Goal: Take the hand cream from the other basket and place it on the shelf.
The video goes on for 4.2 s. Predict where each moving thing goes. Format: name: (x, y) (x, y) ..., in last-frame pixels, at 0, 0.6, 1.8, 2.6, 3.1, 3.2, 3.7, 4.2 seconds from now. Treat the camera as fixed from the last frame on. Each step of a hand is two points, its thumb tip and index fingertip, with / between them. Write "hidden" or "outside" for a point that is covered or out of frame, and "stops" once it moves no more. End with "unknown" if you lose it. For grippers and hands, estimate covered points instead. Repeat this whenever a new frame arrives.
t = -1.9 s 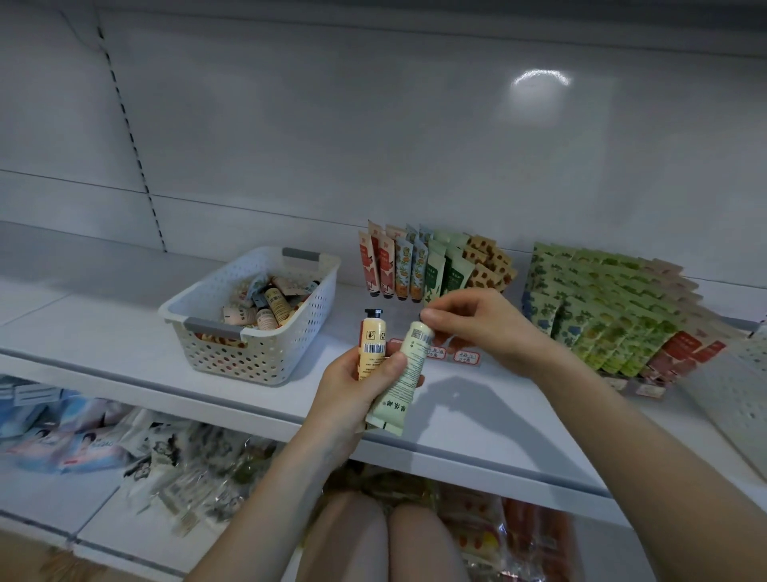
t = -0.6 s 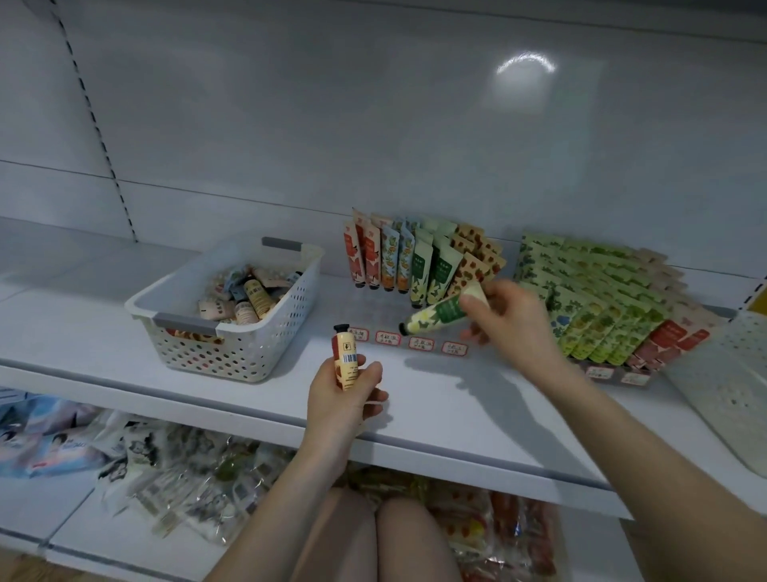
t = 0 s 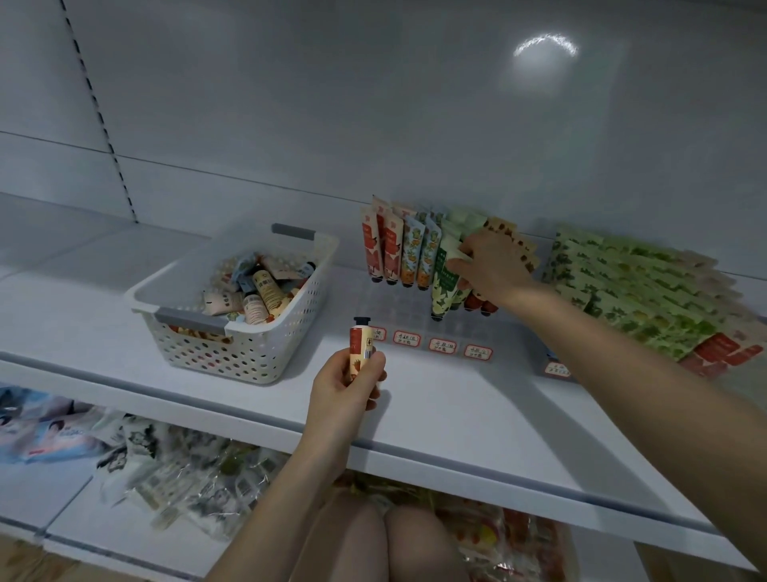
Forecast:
yellow and brown hand cream tube: (361, 354) (363, 352) (374, 348) (424, 357) (479, 363) (484, 361) (509, 283) (490, 283)
left hand: (377, 349)/(380, 353) (381, 348)/(382, 351) (393, 350)/(395, 351) (404, 358)/(391, 343) (466, 338)/(473, 319) (470, 333)/(478, 313) (410, 380)/(393, 395) (406, 383)/(390, 396)
right hand: (453, 261)/(465, 273) (446, 260)/(453, 254) (457, 245)/(468, 242) (479, 338)/(475, 339) (477, 374)/(471, 356) (482, 371)/(478, 356) (508, 286)/(516, 301) (492, 287)/(501, 295)

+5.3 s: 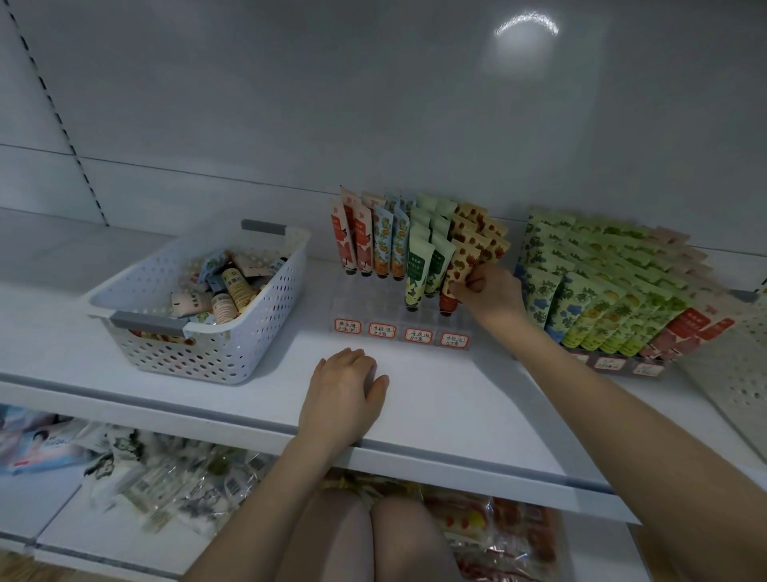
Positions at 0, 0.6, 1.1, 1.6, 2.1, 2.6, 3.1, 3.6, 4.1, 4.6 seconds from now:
pink floral hand cream tube: hidden hidden hidden (245, 261) (245, 262) (249, 217) (315, 189) (362, 216) (376, 195) (343, 239)
yellow and brown hand cream tube: (238, 288) (238, 288) (238, 288) hidden hidden hidden (203, 198) (272, 246) (272, 304) (279, 322)
pink floral hand cream tube: hidden hidden hidden hidden hidden hidden (209, 263) (275, 332) (274, 387) (279, 402)
left hand: (380, 374)/(368, 386) (379, 375)/(367, 389) (352, 311)/(338, 310) (258, 275)/(228, 289) (254, 283)/(240, 302) (262, 287)/(242, 298) (214, 205)/(200, 196) (326, 258)/(309, 250) (305, 295)/(296, 299) (309, 316)/(300, 321)
right hand: (455, 282)/(467, 288) (455, 289)/(463, 301) (428, 244)/(427, 248) (252, 231)/(256, 240) (247, 261)/(254, 263) (243, 219)/(264, 214) (335, 163)/(331, 155) (367, 180)/(376, 146) (397, 150)/(394, 160) (351, 207)/(362, 230)

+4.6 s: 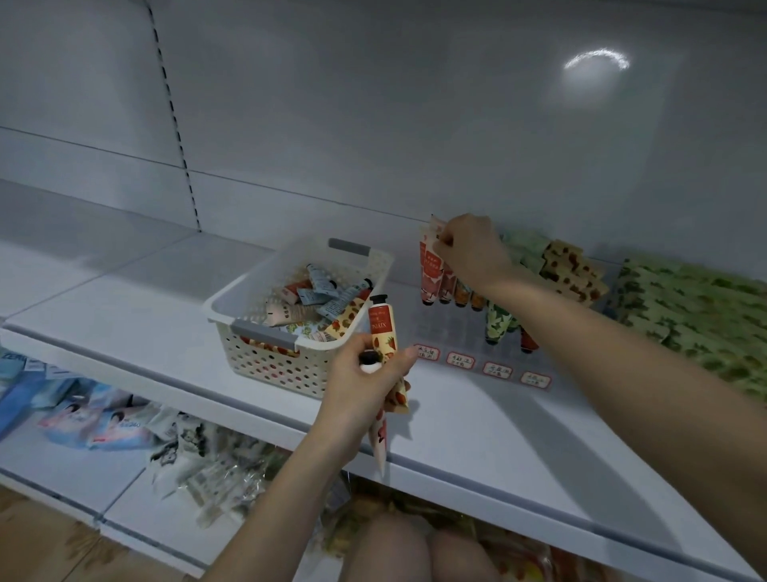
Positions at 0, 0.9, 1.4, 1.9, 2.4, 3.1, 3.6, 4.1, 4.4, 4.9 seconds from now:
yellow and brown hand cream tube: (386, 347) (388, 348) (396, 341) (447, 333) (564, 400) (583, 319) (578, 319) (578, 319) (578, 318) (584, 324)
pink floral hand cream tube: (378, 426) (380, 426) (380, 423) (383, 433) (466, 448) (444, 433) (445, 436) (443, 436) (444, 436) (435, 437)
left hand: (413, 344)/(400, 346) (410, 340)/(402, 343) (418, 340)/(405, 330) (422, 343)/(416, 331) (521, 368)/(523, 356) (467, 354)/(467, 364) (467, 354)/(467, 364) (465, 354)/(466, 363) (465, 356)/(466, 363) (456, 354)/(453, 362)
right hand: (446, 237)/(456, 260) (430, 241)/(436, 249) (428, 213)/(434, 233) (488, 293)/(489, 290) (537, 412)/(541, 412) (568, 329)/(571, 331) (564, 326)/(567, 330) (567, 330)/(568, 330) (567, 330)/(568, 331) (573, 363)/(564, 358)

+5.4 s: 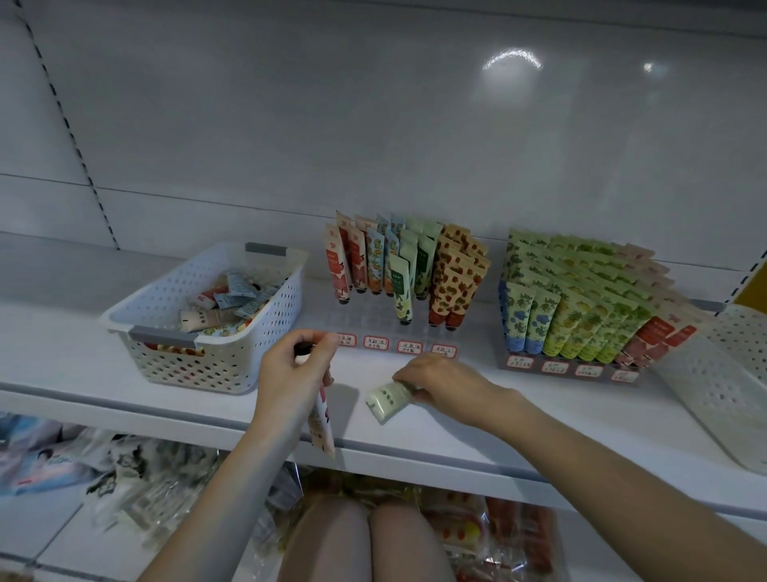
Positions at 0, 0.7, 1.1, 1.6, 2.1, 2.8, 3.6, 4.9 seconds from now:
pink floral hand cream tube: (319, 408) (367, 429) (365, 313) (389, 304) (391, 308) (393, 305) (389, 303) (393, 320)
green floral hand cream tube: (398, 395) (433, 325) (449, 243) (433, 258) (425, 278) stops
left hand: (334, 332)/(335, 339) (420, 368)/(423, 363) (373, 305)/(377, 311) (404, 302)/(388, 293) (408, 303)/(396, 294) (407, 298)/(399, 289) (406, 294)/(392, 283) (356, 342)/(355, 322)
right hand: (404, 390)/(396, 379) (438, 327)/(424, 316) (471, 211)/(463, 217) (449, 222)/(448, 230) (433, 243)/(435, 252) (434, 241)/(434, 249) (436, 237)/(439, 241) (425, 308)/(419, 308)

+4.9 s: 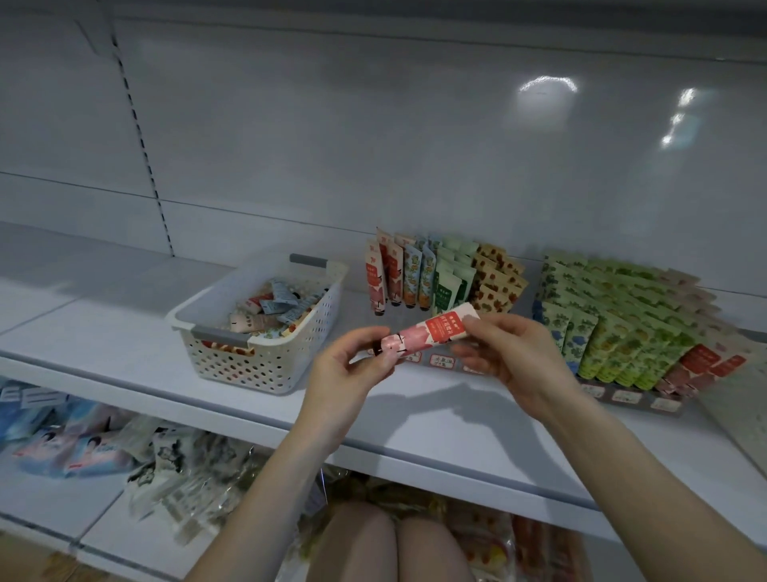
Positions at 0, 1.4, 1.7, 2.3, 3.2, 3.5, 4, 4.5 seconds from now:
pink floral hand cream tube: (429, 332) (393, 281) (393, 281) (391, 279) (392, 286) stops
blue and orange hand cream tube: (285, 294) (285, 294) (285, 294) (285, 294) (278, 288) (277, 289) (295, 256) (300, 232)
left hand: (396, 351)/(395, 332) (372, 374)/(357, 382) (372, 374)/(355, 382) (371, 371)/(357, 378) (281, 315)/(274, 304) (270, 321)/(267, 306) (288, 326)/(273, 319) (274, 312)/(258, 322)
right hand: (463, 322)/(457, 322) (401, 255)/(403, 260) (399, 256)/(404, 260) (400, 245)/(410, 252) (285, 279)/(284, 289) (284, 295)/(289, 294) (304, 270)/(308, 256) (300, 251)/(317, 235)

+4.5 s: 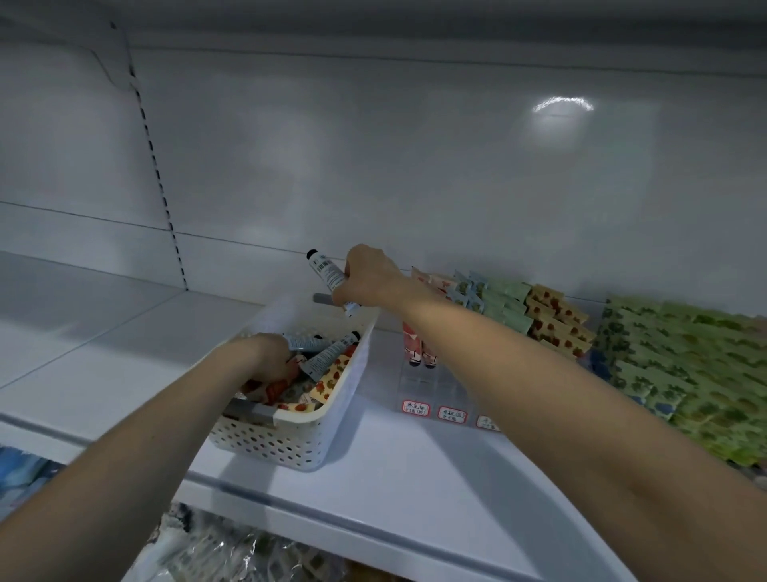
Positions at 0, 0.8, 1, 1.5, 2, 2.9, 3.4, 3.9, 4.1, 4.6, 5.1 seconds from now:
blue and orange hand cream tube: (332, 280) (394, 296) (427, 367) (503, 500) outside outside outside outside outside outside (536, 493)
pair of pink hand cream tubes: (273, 384) (284, 346) (312, 355) (395, 385) (437, 414) outside outside outside outside outside (405, 489)
left hand: (298, 364)/(279, 374) (301, 344)/(293, 350) (349, 382)/(334, 372) (429, 416)/(408, 387) (465, 427)/(438, 405) outside outside outside outside outside (441, 520)/(428, 516)
right hand: (330, 299)/(351, 282) (383, 317)/(394, 302) (424, 386)/(418, 379) (529, 475)/(486, 478) (486, 456)/(481, 451) outside outside outside outside (582, 517)/(546, 534) (538, 435)/(541, 432)

